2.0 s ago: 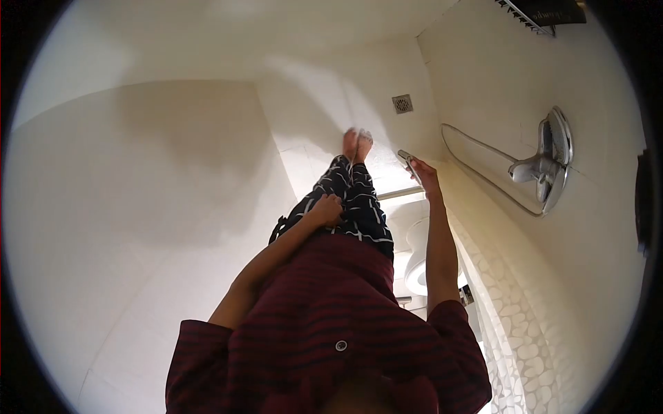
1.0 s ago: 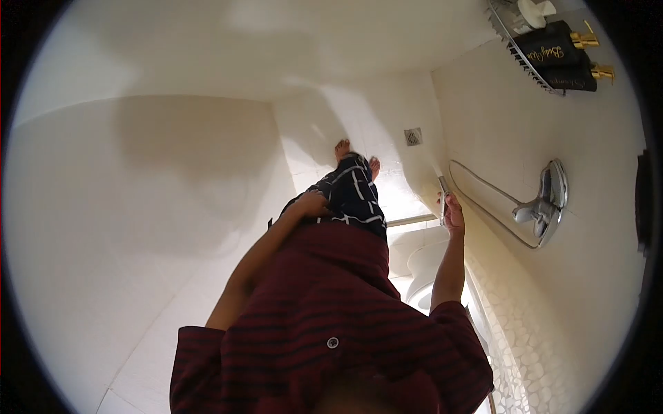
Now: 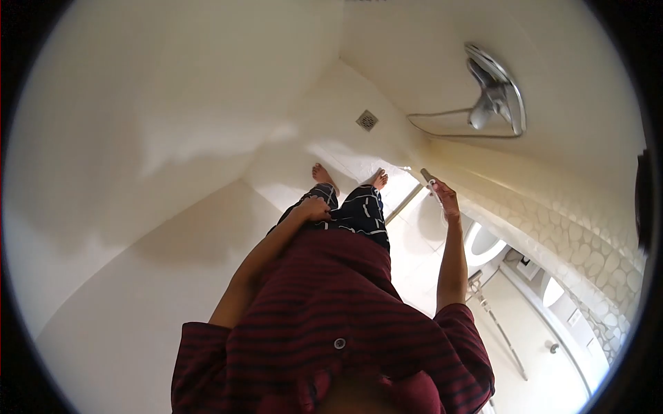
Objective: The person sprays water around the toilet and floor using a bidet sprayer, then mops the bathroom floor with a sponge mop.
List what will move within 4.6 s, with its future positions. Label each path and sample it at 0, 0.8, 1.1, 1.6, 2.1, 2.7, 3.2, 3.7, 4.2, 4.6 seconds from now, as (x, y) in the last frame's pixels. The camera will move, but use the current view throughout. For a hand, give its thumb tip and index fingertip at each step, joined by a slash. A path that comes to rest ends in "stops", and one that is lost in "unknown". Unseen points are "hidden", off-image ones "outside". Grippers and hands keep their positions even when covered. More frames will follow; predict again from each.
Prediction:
chrome bidet sprayer: (431, 181) (466, 197) (476, 194) (480, 193) (489, 195) (494, 251) (456, 264) (472, 306) (522, 301) (529, 306)
left hand: (329, 222)/(326, 217) (420, 247)/(413, 242) (426, 246)/(418, 241) (427, 249)/(419, 243) (431, 251)/(425, 244) (405, 254)/(399, 245) (431, 263)/(429, 254) (457, 262)/(454, 254) (480, 260)/(475, 252) (487, 290)/(483, 284)
right hand: (435, 185)/(431, 178) (467, 202)/(467, 196) (479, 195)/(477, 192) (485, 197)/(479, 194) (492, 201)/(487, 196) (492, 251)/(489, 248) (460, 273)/(460, 266) (474, 315)/(469, 315) (523, 310)/(519, 308) (533, 311)/(529, 312)

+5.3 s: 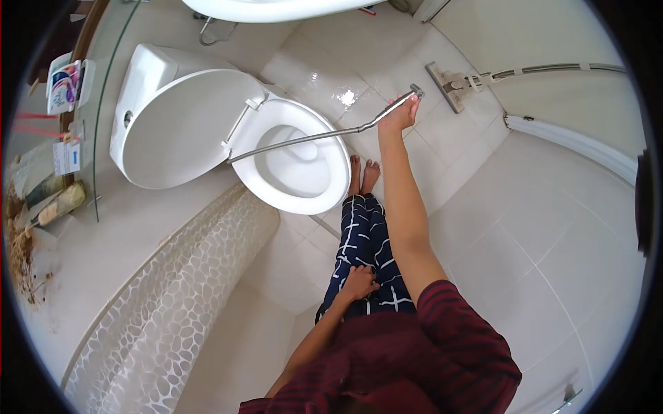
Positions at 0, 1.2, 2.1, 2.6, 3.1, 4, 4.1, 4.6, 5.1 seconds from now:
chrome bidet sprayer: (400, 102) (384, 82) (361, 97) (302, 187) (252, 223) (135, 180) (130, 180) (109, 197) (109, 197)
left hand: (378, 287)/(372, 281) (381, 286)/(377, 280) (372, 291)/(368, 285) (341, 308)/(339, 304) (326, 315)/(326, 310) (329, 297)/(331, 292) (327, 297)/(329, 293) (314, 312)/(314, 306) (319, 313)/(320, 308)
right hand: (416, 97)/(414, 93) (400, 80)/(403, 74) (371, 79)/(370, 76) (315, 172)/(315, 166) (265, 219)/(270, 205) (129, 175)/(124, 175) (125, 179)/(128, 179) (107, 146)/(108, 138) (101, 138)/(101, 129)

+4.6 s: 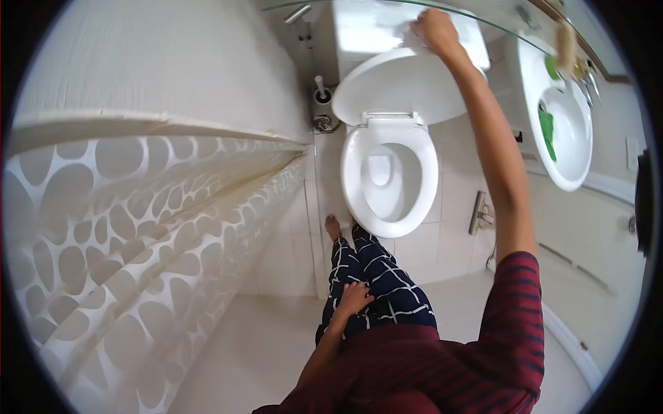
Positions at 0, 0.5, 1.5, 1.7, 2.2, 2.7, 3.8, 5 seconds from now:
sponge mop with metal handle: (541, 248) (541, 248) (558, 249) (532, 262) (505, 267) (452, 277) (473, 292) (330, 313)
left hand: (373, 299)/(367, 294) (374, 302)/(366, 298) (486, 280)/(480, 278) (503, 272)/(498, 267) (500, 258)/(495, 249) (465, 278)/(464, 268) (380, 328)/(380, 324) (322, 328)/(318, 319)
right hand: (419, 23)/(421, 20) (424, 12)/(424, 7) (572, 254)/(573, 253) (548, 278)/(548, 277) (504, 293)/(501, 294) (436, 302)/(444, 300) (471, 301)/(476, 299) (301, 357)/(311, 357)

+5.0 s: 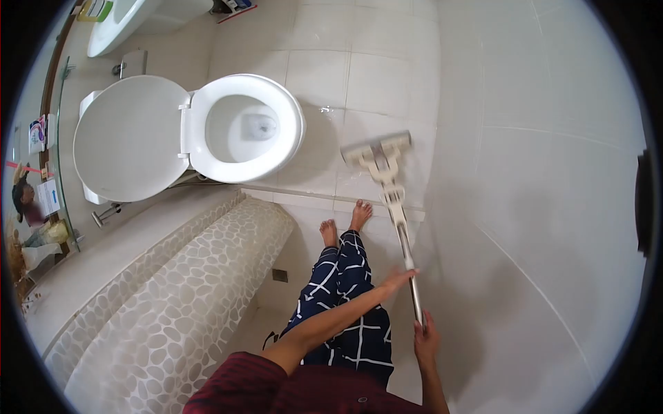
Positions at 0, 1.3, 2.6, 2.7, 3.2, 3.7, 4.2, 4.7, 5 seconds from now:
sponge mop with metal handle: (404, 243) (373, 241) (348, 131) (364, 168) (401, 231) (432, 180) (392, 305) (346, 338) (291, 318)
left hand: (409, 267)/(401, 264) (386, 267)/(373, 262) (340, 136)/(350, 109) (353, 162)/(372, 149) (403, 245)/(407, 244) (389, 202)/(414, 184) (393, 288)/(404, 287) (343, 314)/(345, 307) (293, 304)/(295, 302)
right hand: (417, 323)/(429, 309) (393, 385)/(400, 374) (432, 223)/(431, 208) (435, 286)/(437, 270) (393, 383)/(400, 377) (414, 276)/(429, 259) (357, 411)/(373, 401) outside (296, 407)/(304, 394)

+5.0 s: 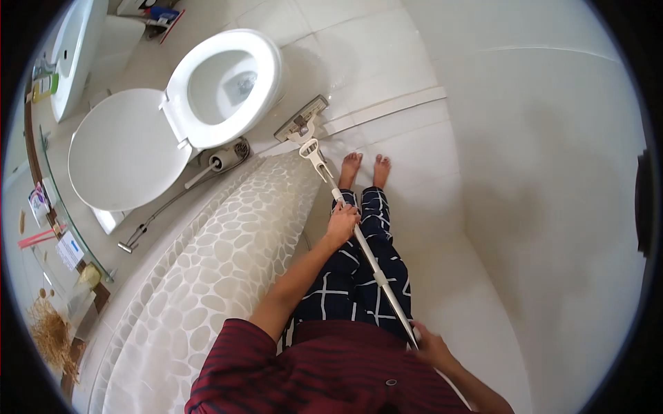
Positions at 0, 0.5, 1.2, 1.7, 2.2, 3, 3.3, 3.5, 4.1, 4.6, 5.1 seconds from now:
sponge mop with metal handle: (359, 236) (358, 226) (378, 262) (378, 263) (398, 236) outside (400, 101) (419, 185) outside (451, 84) (516, 167)
left hand: (356, 225)/(357, 221) (328, 166)/(319, 155) (363, 245)/(360, 255) (338, 254)/(340, 261) (369, 173)/(352, 160) (328, 174)/(330, 171) (384, 158)/(383, 138) (419, 193)/(429, 185) (402, 69)/(399, 43) (414, 157)/(414, 133) (494, 146)/(492, 141)
right hand: (410, 346)/(413, 324) (403, 318)/(411, 320) (396, 311)/(407, 320) (401, 313)/(411, 321) (449, 340)/(460, 340) (363, 22)/(377, 22) (446, 209)/(451, 214) (451, 314)/(459, 318) (439, 30)/(441, 23) (495, 183)/(494, 166) (595, 289)/(597, 275)

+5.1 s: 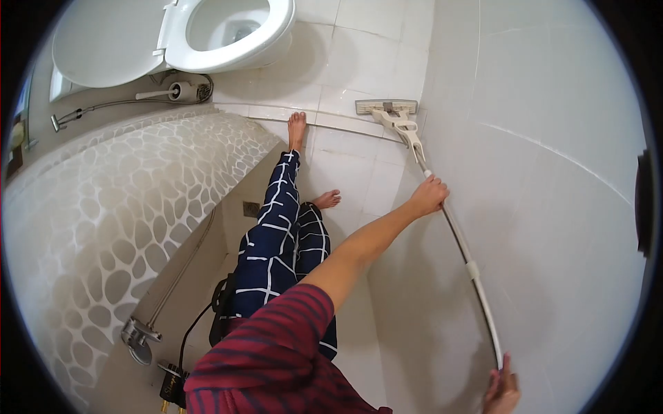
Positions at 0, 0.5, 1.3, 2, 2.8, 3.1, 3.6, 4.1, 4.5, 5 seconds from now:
sponge mop with metal handle: (456, 230) (378, 114) (294, 228) (272, 287) outside outside (374, 188) (379, 22) (375, 0) (389, 211)
left hand: (441, 203)/(441, 198) (344, 110)/(346, 102) (303, 156)/(292, 149) (277, 246)/(264, 242) (277, 193)/(269, 186) (313, 246)/(311, 237) (311, 286)/(305, 283) (316, 253)/(308, 254) (321, 264)/(313, 265) (324, 273)/(315, 270)
right hand: (499, 377)/(505, 365) (545, 216)/(540, 177) (318, 328)/(326, 322) (286, 328)/(289, 328) outside (346, 30)/(351, 24) (371, 338)/(383, 327) (423, 120)/(427, 99) (403, 67)/(407, 49) (364, 364)/(375, 355)

